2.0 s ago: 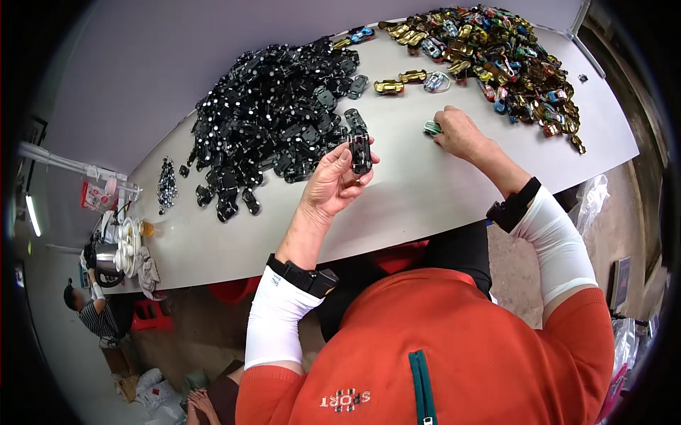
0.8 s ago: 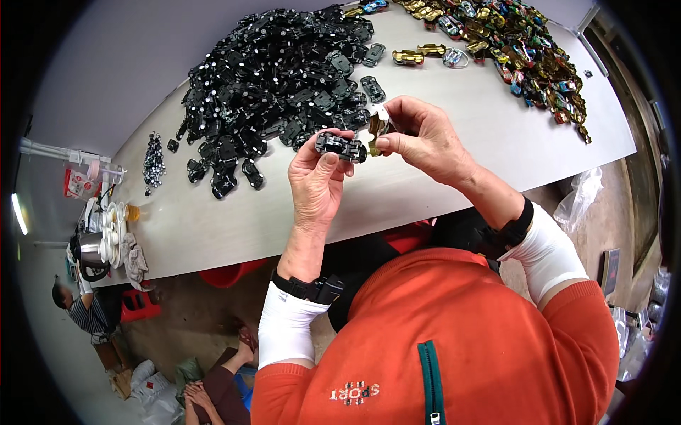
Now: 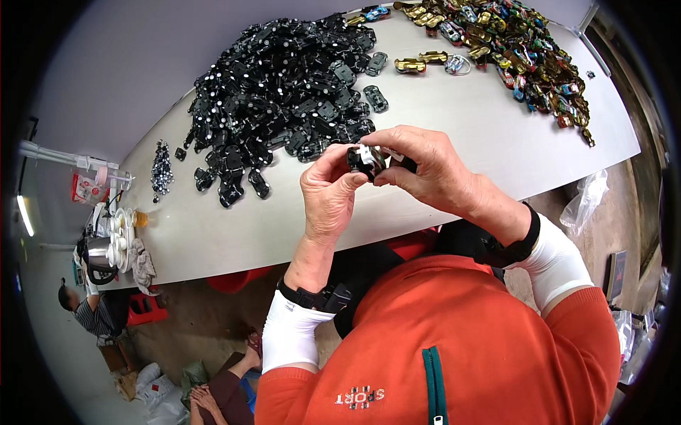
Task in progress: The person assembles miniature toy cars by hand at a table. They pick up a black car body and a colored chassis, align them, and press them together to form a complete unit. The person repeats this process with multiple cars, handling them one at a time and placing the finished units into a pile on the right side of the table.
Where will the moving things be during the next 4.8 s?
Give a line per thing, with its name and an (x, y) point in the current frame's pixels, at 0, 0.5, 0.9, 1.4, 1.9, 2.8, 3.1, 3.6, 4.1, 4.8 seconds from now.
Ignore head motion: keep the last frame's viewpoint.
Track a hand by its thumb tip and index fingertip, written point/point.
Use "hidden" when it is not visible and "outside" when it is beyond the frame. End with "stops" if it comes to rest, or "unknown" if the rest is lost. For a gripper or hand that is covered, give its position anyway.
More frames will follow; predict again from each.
black toy car chassis: (359, 161) (357, 164) (362, 162) (378, 168) (366, 166) (359, 166) (363, 168) (363, 163) (364, 163) (376, 183)
green and white car shell: (373, 159) (363, 159) (374, 161) (375, 163) (366, 160) hidden hidden hidden hidden (377, 177)
small black-handled metal tool: (403, 163) (390, 162) (406, 167) (403, 165) (400, 163) (388, 172) (390, 173) (388, 164) (387, 164) (397, 184)
left hand: (366, 177)/(358, 146) (351, 169)/(360, 141) (362, 176)/(363, 145) (381, 181)/(376, 147) (359, 158)/(357, 150) (350, 159)/(352, 159) (353, 160)/(357, 160) (359, 156)/(358, 156) (360, 154)/(358, 157) (381, 188)/(383, 176)
right hand: (381, 175)/(372, 142) (374, 186)/(372, 144) (382, 181)/(373, 150) (389, 188)/(381, 166) (374, 177)/(381, 158) (393, 172)/(387, 173) (396, 171)/(390, 174) (390, 166)/(388, 169) (388, 166)/(386, 168) (408, 183)/(396, 181)

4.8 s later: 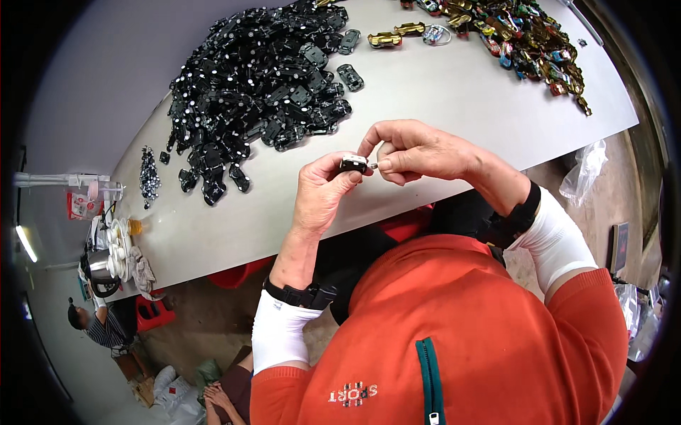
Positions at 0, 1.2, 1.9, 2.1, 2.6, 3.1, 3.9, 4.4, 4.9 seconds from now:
white band loop: (436, 35) (436, 35) (436, 35) (436, 35) (436, 35) (436, 35) (436, 35) (391, 47) (379, 2)
bunch of gold and colored car shells: (533, 60) (533, 60) (533, 60) (533, 60) (533, 60) (511, 60) (451, 61) (450, 54) (450, 54)
left hand: (360, 171)/(362, 158) (370, 172)/(374, 171) (390, 212)/(389, 209) (374, 266)/(382, 246) (506, 74)/(517, 25) (505, 84)/(496, 47) (373, 66)/(382, 53) (377, 67)/(381, 60) (362, 11)/(362, 13)
right hand: (385, 164)/(374, 162) (376, 160)/(379, 169) (527, 69)/(527, 59) (574, 85)/(578, 74) (564, 84)/(566, 72) (527, 68)/(529, 56) (493, 70)/(494, 54) stops

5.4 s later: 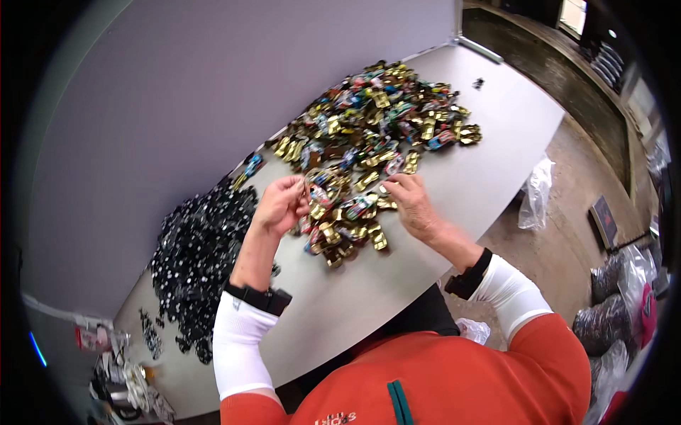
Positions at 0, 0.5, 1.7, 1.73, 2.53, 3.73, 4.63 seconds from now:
black toy car chassis: (267, 266) (267, 266) (267, 266) (267, 266) (274, 257) (277, 316) (285, 331)
blue and gold car shell: hidden hidden hidden hidden hidden (334, 247) (313, 294)
white band loop: (316, 181) (486, 147) (479, 106) stops
left hand: (304, 183)/(307, 187) (385, 213)/(386, 204) (285, 307)/(286, 305) (287, 311)/(288, 308) (295, 322)/(295, 320) (290, 318)/(278, 306) (278, 328)/(280, 307)
right hand: (388, 197)/(383, 186) (489, 138)/(486, 144) (388, 231)/(382, 223) (371, 248)/(364, 240) (282, 261)/(286, 249) (336, 241)/(336, 229) (318, 281)/(318, 275)

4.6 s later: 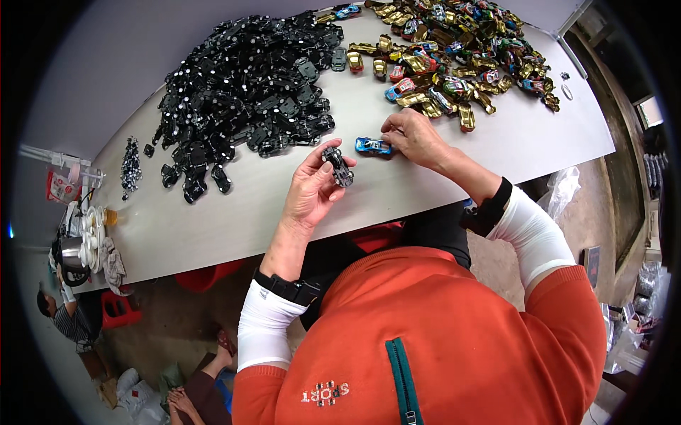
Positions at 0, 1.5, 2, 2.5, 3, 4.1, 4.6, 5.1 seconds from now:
black toy car chassis: (337, 167) (323, 158) (336, 156) (342, 152) (344, 156) (337, 154) (326, 152) (338, 163)
blue and gold car shell: (373, 147) (365, 142) (362, 149) (352, 149) (345, 148) (335, 148) (336, 146) (343, 150)
small black-handled metal tool: hidden hidden (387, 147) (388, 160) hidden (379, 158) (370, 161) (362, 163)
left hand: (329, 161)/(337, 141) (319, 160)/(320, 136) (335, 159)/(332, 133) (348, 165)/(346, 137) (350, 167)/(345, 136) (313, 142)/(320, 137) (310, 148)/(319, 150) (327, 155)/(331, 159)
right hand: (389, 134)/(390, 129) (370, 151)/(366, 141) (366, 158)/(365, 145) (360, 165)/(355, 138) (356, 164)/(355, 154) (349, 171)/(341, 146) (369, 150)/(363, 159) (363, 161)/(358, 169)

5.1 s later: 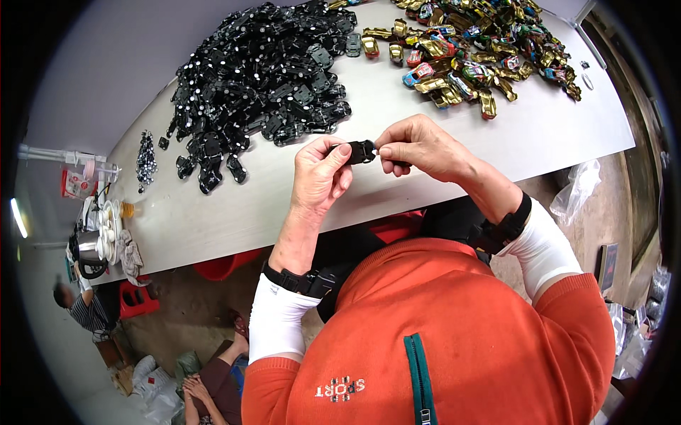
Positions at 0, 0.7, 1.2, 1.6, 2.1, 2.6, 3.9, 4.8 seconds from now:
black toy car chassis: (354, 152) (356, 145) (348, 134) (348, 160) (363, 164) (365, 160) hidden hidden
red and gold car shell: (487, 104) (487, 104) (487, 104) (487, 104) (487, 104) (487, 104) (486, 104) (369, 133)
small black-handled metal tool: (379, 152) (379, 136) (384, 155) (383, 147) (375, 156) (381, 151) hidden hidden
left hand: (343, 144)/(347, 147) (344, 138)/(346, 143) (348, 130)/(344, 129) (345, 154)/(355, 152) (364, 162)/(373, 162) (365, 154)/(372, 161) (390, 248)/(394, 231) (385, 146)/(370, 136)
right hand: (380, 149)/(376, 158) (379, 137)/(373, 143) (370, 137)/(361, 139) (383, 145)/(375, 148) (376, 157)/(376, 162) (380, 153)/(379, 159) (490, 116)/(491, 113) (431, 114)/(428, 108)

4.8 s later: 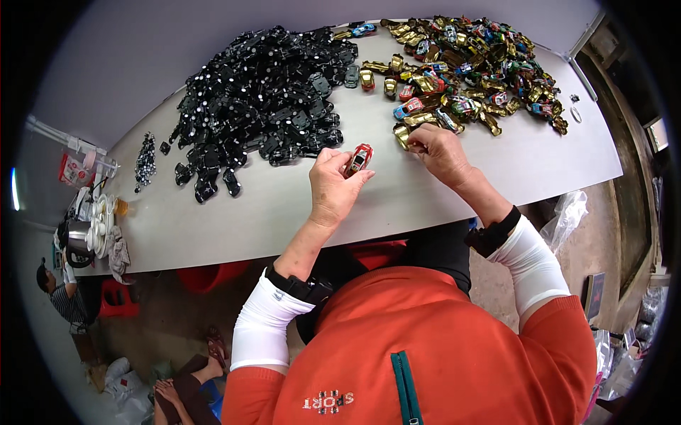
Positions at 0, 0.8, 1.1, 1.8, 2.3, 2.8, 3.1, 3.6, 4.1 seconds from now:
red and gold car shell: (358, 160) (363, 164) (369, 178) (367, 163) (345, 163) (342, 182) (331, 189) (350, 165) (347, 168)
black toy car chassis: hidden hidden hidden (289, 137) (323, 158) (323, 181) (310, 183) (319, 176) (329, 178)
small black-handled metal tool: hidden (397, 181) (393, 179) (382, 174) (373, 170) (367, 180) (364, 186) (387, 168) (381, 173)
left hand: (371, 174)/(358, 163) (357, 177)/(352, 164) (360, 187)/(356, 172) (287, 136)/(284, 135) (317, 165)/(317, 154) (313, 187)/(322, 176) (306, 187)/(305, 163) (313, 179)/(313, 158) (328, 182)/(322, 158)
right hand: (417, 146)/(414, 140) (380, 161)/(380, 161) (379, 184)/(368, 166) (373, 179)/(367, 162) (352, 166)/(342, 168) (351, 183)/(342, 183) (341, 186)/(332, 184) (350, 182)/(347, 162) (346, 188)/(348, 168)

